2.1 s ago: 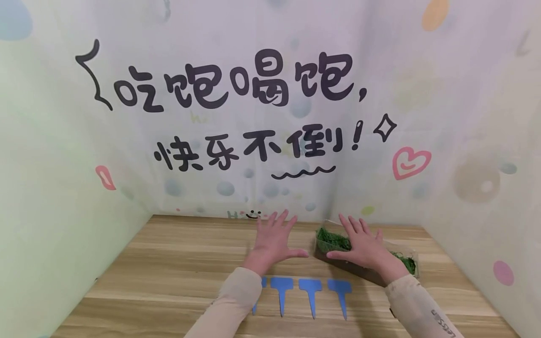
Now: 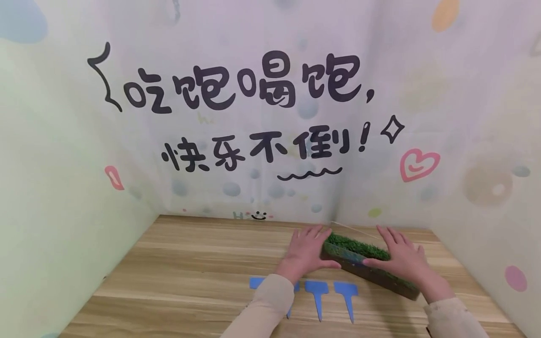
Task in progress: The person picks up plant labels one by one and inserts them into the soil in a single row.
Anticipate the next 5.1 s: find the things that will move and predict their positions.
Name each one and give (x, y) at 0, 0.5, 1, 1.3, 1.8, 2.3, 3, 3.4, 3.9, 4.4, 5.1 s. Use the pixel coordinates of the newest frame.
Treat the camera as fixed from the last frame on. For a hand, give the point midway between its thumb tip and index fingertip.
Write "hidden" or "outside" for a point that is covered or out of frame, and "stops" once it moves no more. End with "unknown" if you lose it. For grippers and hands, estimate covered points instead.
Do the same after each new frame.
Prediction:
clear rectangular planter with grass and soil: (374, 260) (374, 260) (374, 260) (374, 260) (374, 260) (374, 260) (374, 260) (373, 259) (373, 260) (370, 259) (349, 258)
left hand: (335, 247) (341, 249) (347, 249) (348, 251) (350, 253) (348, 254) (344, 253) (343, 253) (342, 252) (331, 244) (308, 236)
right hand: (370, 243) (385, 246) (399, 248) (406, 250) (417, 253) (421, 258) (416, 264) (411, 262) (411, 260) (408, 259) (386, 258)

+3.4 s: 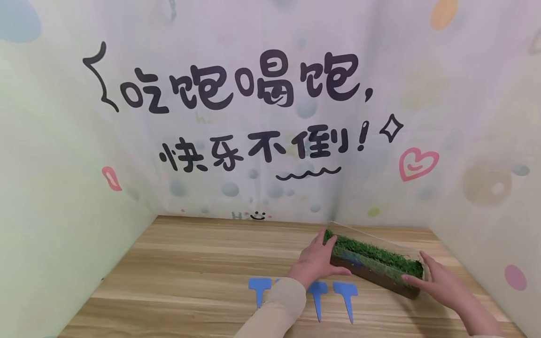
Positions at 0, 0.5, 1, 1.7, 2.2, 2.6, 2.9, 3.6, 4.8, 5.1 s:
clear rectangular planter with grass and soil: (373, 259) (372, 259) (369, 259) (349, 258) (332, 255) (321, 252) (315, 251) (303, 251) (298, 249) (298, 249)
left hand: (342, 253) (341, 252) (330, 243) (307, 236) (291, 236) (280, 236) (272, 236) (261, 237) stops
right hand: (411, 261) (411, 260) (407, 259) (385, 257) (368, 252) (356, 249) (349, 248) (338, 248) stops

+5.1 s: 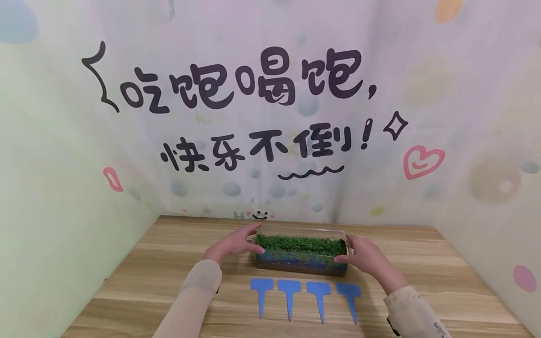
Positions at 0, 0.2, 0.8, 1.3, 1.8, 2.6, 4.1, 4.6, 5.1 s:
right hand: (338, 248) (338, 247) (331, 245) (323, 244) (314, 247) (304, 254) (294, 265) (291, 268) (289, 270)

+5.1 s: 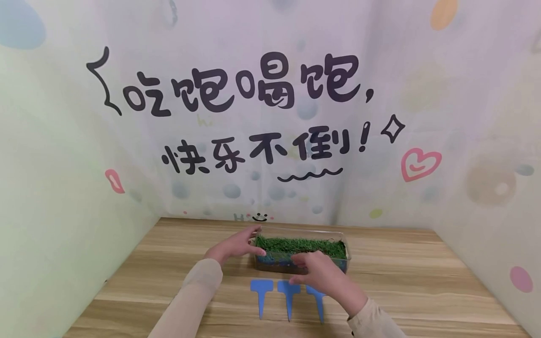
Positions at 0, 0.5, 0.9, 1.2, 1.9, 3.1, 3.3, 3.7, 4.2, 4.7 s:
right hand: (288, 271) (287, 274) (284, 277) (283, 278) (274, 284) (260, 292) (259, 294) (259, 301) (258, 297) (261, 293)

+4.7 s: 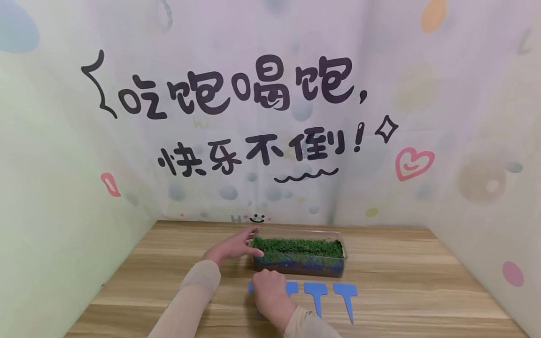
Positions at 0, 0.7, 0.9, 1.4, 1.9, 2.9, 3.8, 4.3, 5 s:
blue T-shaped plant label: (254, 289) (253, 294) (254, 294) (257, 289) (259, 283) (267, 252) (271, 237) (273, 234) (274, 228)
right hand: (259, 293) (263, 291) (264, 296) (260, 299) (263, 293) (270, 261) (271, 245) (272, 239) (274, 234)

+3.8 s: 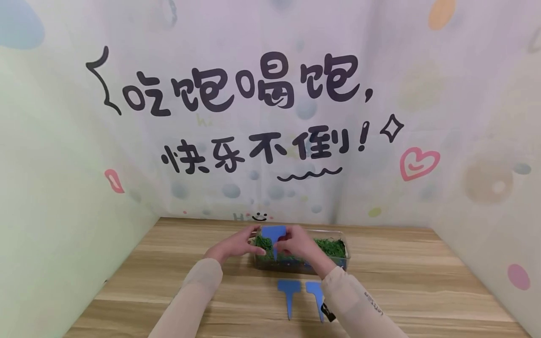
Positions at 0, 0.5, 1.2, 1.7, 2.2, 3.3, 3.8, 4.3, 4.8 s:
right hand: (274, 244) (275, 238) (276, 233) (277, 234) (275, 236) (270, 239) stops

